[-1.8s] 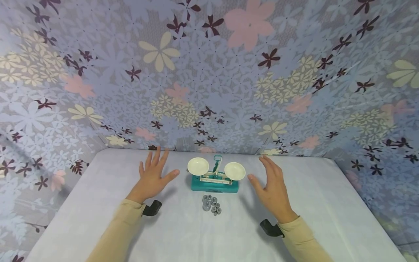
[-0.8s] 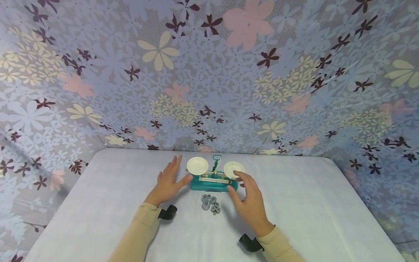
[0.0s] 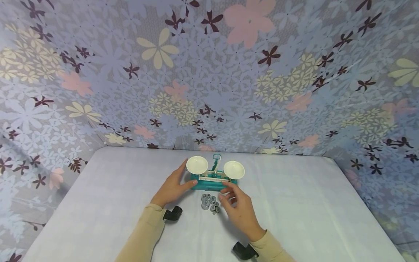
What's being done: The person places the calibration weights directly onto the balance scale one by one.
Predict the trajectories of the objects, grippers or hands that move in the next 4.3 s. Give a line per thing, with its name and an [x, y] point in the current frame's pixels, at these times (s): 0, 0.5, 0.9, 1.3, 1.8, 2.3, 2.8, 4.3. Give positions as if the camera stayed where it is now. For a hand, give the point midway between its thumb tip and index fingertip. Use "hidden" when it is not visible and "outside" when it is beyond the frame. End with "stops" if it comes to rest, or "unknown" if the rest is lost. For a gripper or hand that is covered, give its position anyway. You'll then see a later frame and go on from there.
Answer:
right hand: [226, 188] [224, 195] [223, 197] [220, 198] [218, 197] [218, 197] [218, 197] [221, 192]

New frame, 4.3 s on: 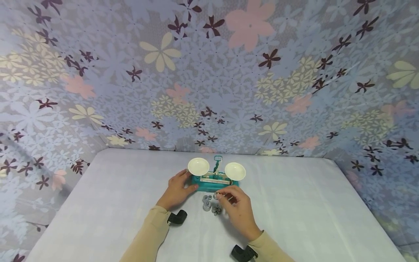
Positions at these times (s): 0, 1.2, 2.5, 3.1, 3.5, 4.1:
gray calibration weight: [216, 196] [225, 178] [236, 169] stops
right hand: [222, 193] [231, 174] [242, 166] stops

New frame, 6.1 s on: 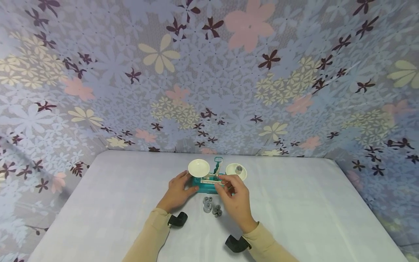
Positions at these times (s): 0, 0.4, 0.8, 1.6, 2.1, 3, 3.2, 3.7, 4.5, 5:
gray calibration weight: [206, 200] [206, 200] [206, 200] [206, 200] [206, 199] [207, 199] [207, 199] [207, 198] [209, 194] [212, 191]
right hand: [222, 180] [216, 186] [213, 191] [211, 195] [211, 196] [213, 194] [213, 194] [213, 192] [215, 190] [219, 187]

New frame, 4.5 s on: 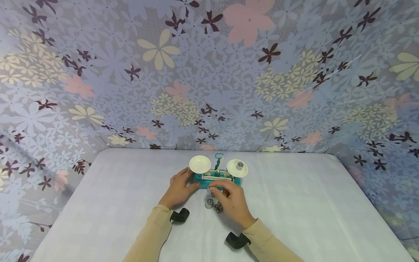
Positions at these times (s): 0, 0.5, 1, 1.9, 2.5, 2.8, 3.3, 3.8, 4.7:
gray calibration weight: [210, 191] [213, 187] [220, 182] [226, 178] [229, 175] [231, 174] [233, 173] [236, 172] [238, 171]
right hand: [216, 186] [220, 183] [225, 178] [232, 173] [235, 171] [237, 170] [239, 169] [242, 168] [244, 167]

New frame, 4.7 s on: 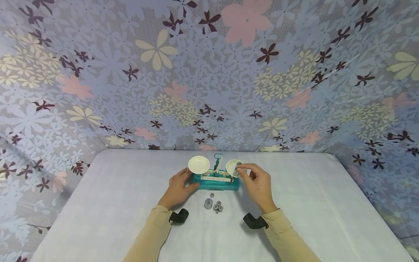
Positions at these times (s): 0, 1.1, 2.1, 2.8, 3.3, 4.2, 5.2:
right hand: [243, 167] [245, 167] [245, 168] [245, 166] [239, 170] [229, 183] [223, 195]

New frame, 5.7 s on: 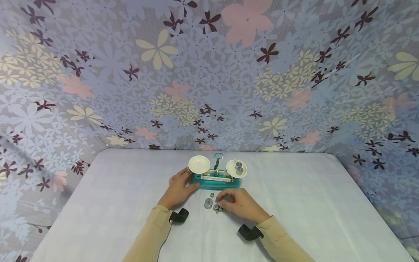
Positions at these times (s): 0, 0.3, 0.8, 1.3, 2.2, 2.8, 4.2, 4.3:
small gray calibration weight: [219, 204] [218, 203] [218, 203] [218, 202] [219, 197] [221, 192] [228, 182] [229, 180]
right hand: [222, 200] [222, 201] [223, 201] [223, 199] [224, 193] [225, 190] [233, 179] [234, 178]

